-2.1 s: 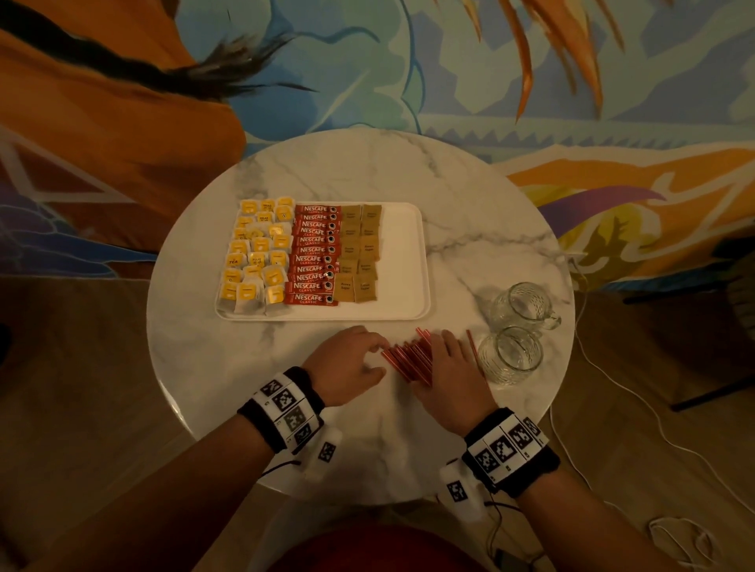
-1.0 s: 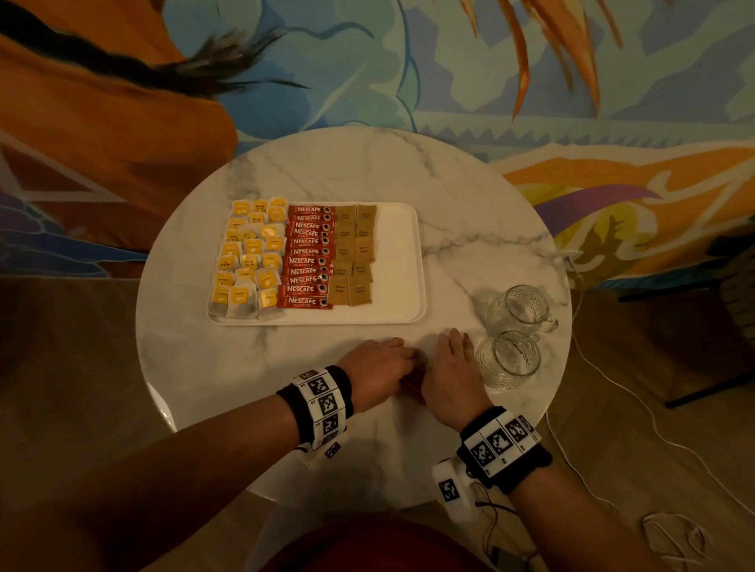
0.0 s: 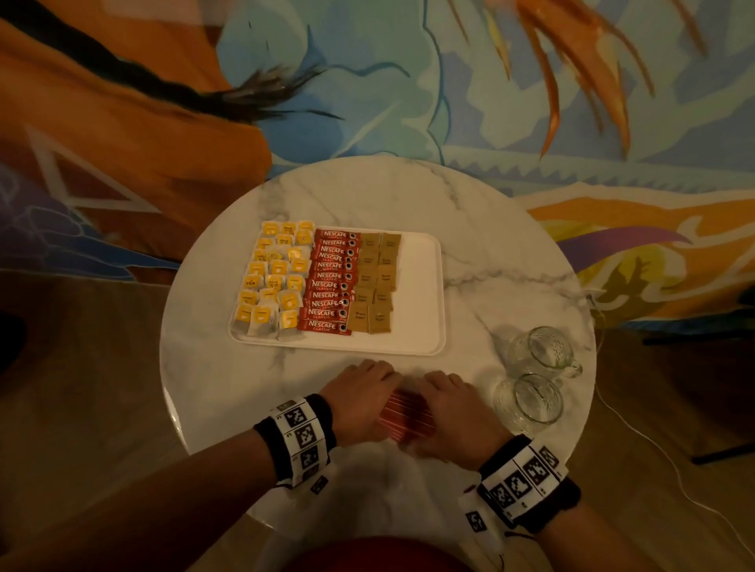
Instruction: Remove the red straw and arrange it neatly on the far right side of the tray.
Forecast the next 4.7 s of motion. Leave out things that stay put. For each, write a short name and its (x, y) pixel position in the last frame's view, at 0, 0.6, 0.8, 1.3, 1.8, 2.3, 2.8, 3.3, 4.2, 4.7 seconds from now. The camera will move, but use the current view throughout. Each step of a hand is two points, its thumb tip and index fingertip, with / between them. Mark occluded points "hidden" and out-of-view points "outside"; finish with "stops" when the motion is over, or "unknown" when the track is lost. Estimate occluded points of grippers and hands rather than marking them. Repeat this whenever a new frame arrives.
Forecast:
bunch of red straws: (405, 415) (395, 399) (390, 396) (384, 337) (356, 335) (340, 317) (336, 320) (358, 332) (382, 299) (408, 247)
left hand: (397, 432)/(404, 383) (393, 393)/(394, 385) (392, 389)/(397, 377) (370, 327)/(360, 303) (366, 298)/(378, 308) (328, 269)/(339, 299) (362, 301)/(358, 316) (389, 336)/(378, 348) (400, 341)/(392, 349) (403, 309)/(386, 322)
right hand: (404, 446)/(403, 379) (396, 404)/(392, 387) (396, 391)/(391, 382) (392, 362)/(396, 366) (360, 363)/(367, 380) (384, 371)/(378, 388) (398, 313)/(385, 319) (360, 297)/(344, 289) (372, 296)/(371, 316) (393, 235)/(412, 249)

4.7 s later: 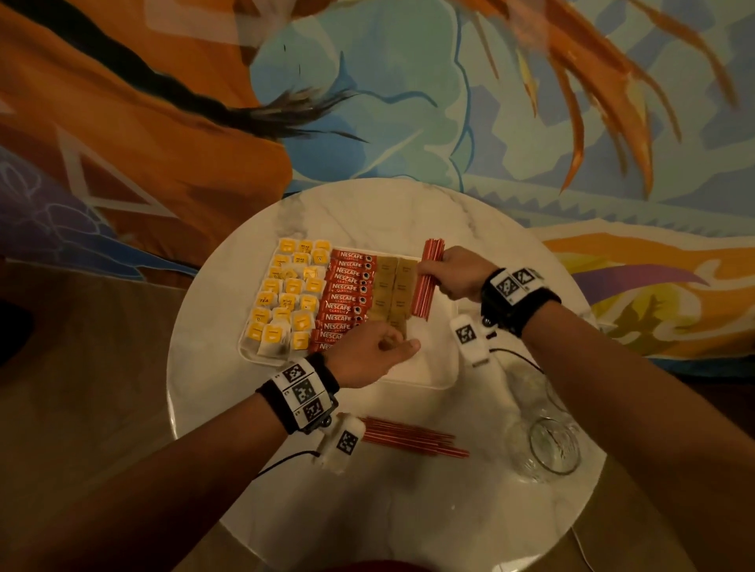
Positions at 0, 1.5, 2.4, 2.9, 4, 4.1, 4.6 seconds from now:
bunch of red straws: (427, 278) (397, 438) (397, 444) (394, 445) (383, 406) (383, 399) (392, 400)
left hand: (420, 343)/(400, 353) (383, 434)/(386, 433) (386, 441)/(382, 446) (384, 438)/(379, 438) (380, 418)/(357, 436) (379, 414)/(354, 434) (394, 406)/(385, 417)
right hand: (413, 265)/(431, 281) (405, 443)/(419, 422) (400, 439)/(407, 440) (389, 442)/(400, 433) (429, 361)/(418, 368) (448, 339)/(429, 350) (388, 382)/(392, 397)

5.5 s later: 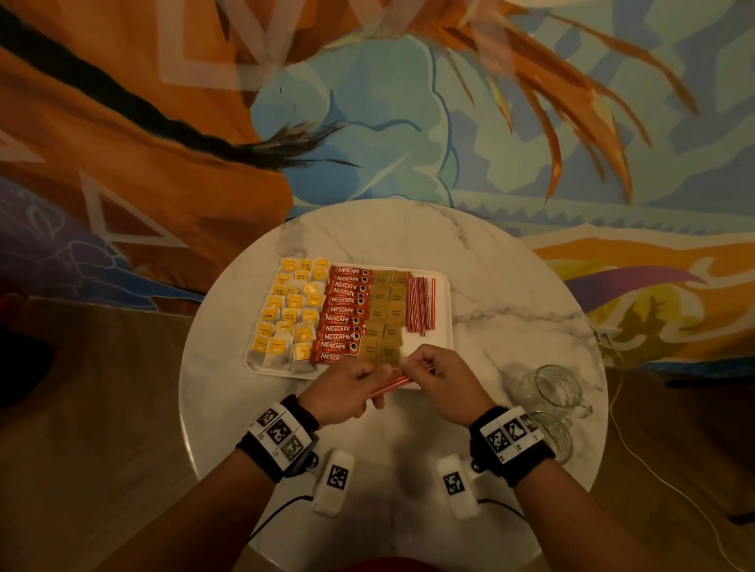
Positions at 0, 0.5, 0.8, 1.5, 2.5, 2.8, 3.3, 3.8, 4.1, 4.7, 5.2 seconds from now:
bunch of red straws: (394, 381) (402, 351) (404, 346) (421, 304) (426, 305) (425, 304) (424, 302) stops
left hand: (387, 365)/(392, 387) (394, 366)/(395, 389) (401, 360)/(407, 382) (415, 327)/(410, 307) (423, 334)/(419, 293) (422, 335)/(426, 294) (417, 331)/(420, 300) (429, 328)/(429, 299) (427, 324)/(428, 304) (418, 324)/(419, 294) (416, 316)/(413, 297)
right hand: (402, 361)/(403, 375) (403, 335)/(400, 345) (396, 336)/(407, 357) (416, 287)/(436, 296) (429, 338)/(431, 302) (424, 334)/(432, 298) (417, 334)/(422, 299) (439, 334)/(440, 307) (436, 329)/(441, 305) (434, 329)/(434, 304) (425, 317)/(428, 300)

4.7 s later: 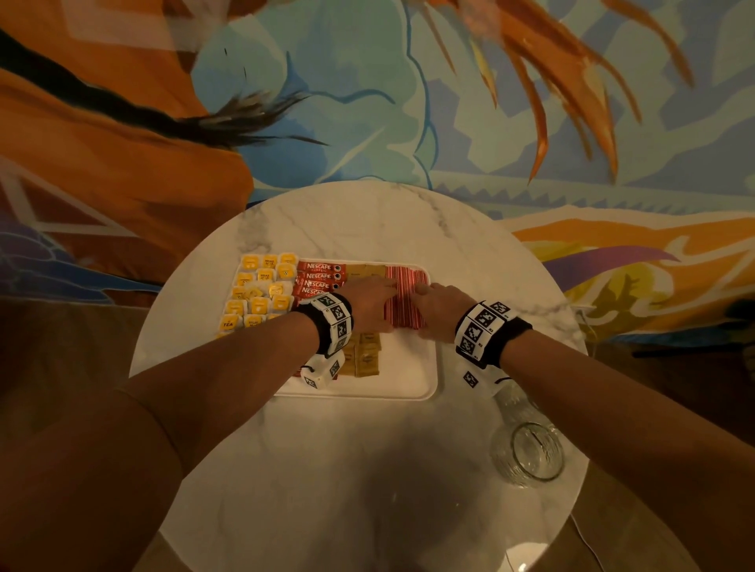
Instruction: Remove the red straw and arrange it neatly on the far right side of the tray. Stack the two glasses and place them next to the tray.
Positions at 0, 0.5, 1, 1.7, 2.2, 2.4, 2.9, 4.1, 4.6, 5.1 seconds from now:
bunch of red straws: (405, 296) (403, 295) (404, 227) stops
white tray of sachets: (328, 324) (328, 324) (328, 324) (330, 326) (323, 329) (318, 327) (301, 293) (326, 225) (331, 243) (328, 244)
left hand: (397, 325)/(398, 291) (396, 319)/(392, 296) (298, 296)/(285, 277) (241, 341)/(220, 340) (237, 333)/(222, 345) (229, 329)/(217, 344) (201, 304)/(186, 309) (252, 231)/(236, 236) (270, 246)/(242, 258) (267, 294)/(239, 260)
right hand: (415, 330)/(414, 301) (405, 318)/(408, 298) (408, 294)/(420, 276) (416, 359)/(428, 367) (399, 352)/(426, 354) (396, 347)/(422, 348) (388, 319)/(412, 315) (395, 238)/(415, 239) (395, 253)/(417, 260) (371, 293)/(402, 259)

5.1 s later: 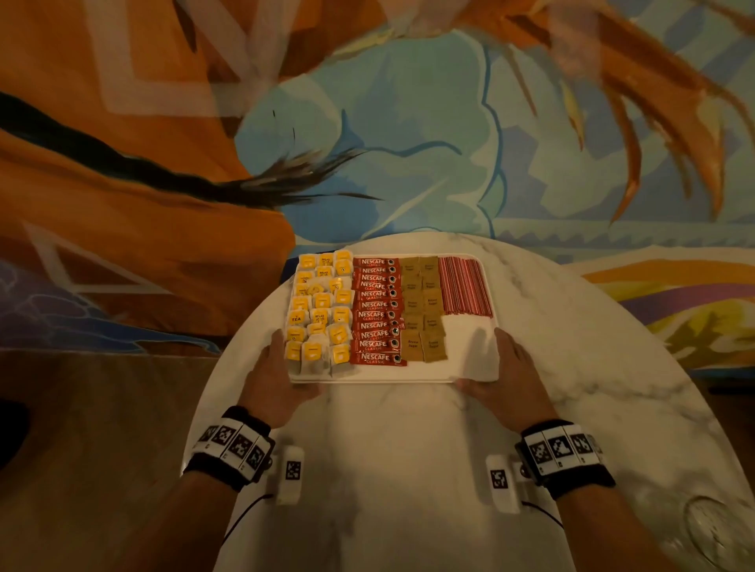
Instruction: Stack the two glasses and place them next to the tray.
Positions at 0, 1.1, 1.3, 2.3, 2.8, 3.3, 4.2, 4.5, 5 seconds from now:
white tray of sachets: (392, 317) (392, 302) stops
clear glass mug: (705, 531) (705, 531) (705, 531) (705, 531) (706, 531) (698, 505) (568, 544) (533, 509) (504, 432)
clear glass mug: outside outside outside outside outside outside outside (613, 465) (538, 393)
left hand: (327, 383)/(290, 337) (313, 364)/(288, 329) (311, 362)/(288, 333) (464, 442)/(444, 402) (673, 535)/(657, 484) (741, 561)/(686, 458) outside/(565, 505) (568, 542)/(524, 468) (530, 458)/(500, 402)
right hand: (454, 383)/(484, 335) (461, 365)/(488, 333) (458, 364)/(487, 334) (647, 402)/(625, 333) (723, 528)/(710, 504) (711, 486)/(700, 484) outside/(646, 568) (633, 505)/(589, 442) (546, 418)/(521, 368)

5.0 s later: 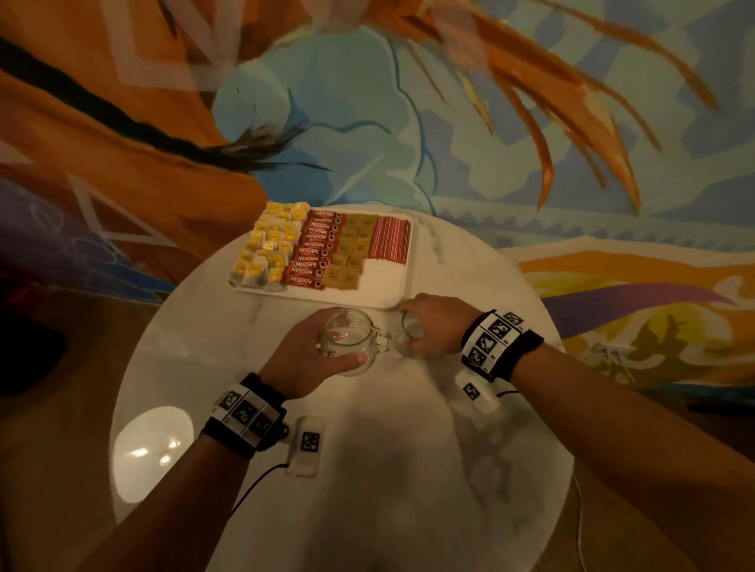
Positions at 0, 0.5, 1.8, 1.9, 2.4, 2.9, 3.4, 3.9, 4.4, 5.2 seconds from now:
clear glass mug: (349, 339) (370, 311) (430, 251) (430, 252) (430, 244) (431, 236) stops
clear glass mug: (410, 330) (419, 330) (419, 330) (419, 330) (419, 330) (419, 330) (419, 330) (419, 330) (420, 326) (428, 275)
left hand: (362, 359)/(353, 318) (383, 329)/(376, 290) (426, 262)/(428, 236) (424, 261)/(425, 233) (421, 247)/(422, 225) (422, 236)/(420, 215) (411, 273)/(412, 254) (411, 341)/(406, 302) (411, 340)/(408, 304) (419, 282)/(417, 254)
right hand: (403, 344)/(401, 309) (413, 288)/(406, 296) (453, 256)/(451, 253) (456, 256)/(453, 249) (459, 246)/(457, 242) (459, 237)/(456, 233) (452, 265)/(448, 263) (452, 324)/(446, 315) (448, 328)/(442, 318) (453, 279)/(449, 271)

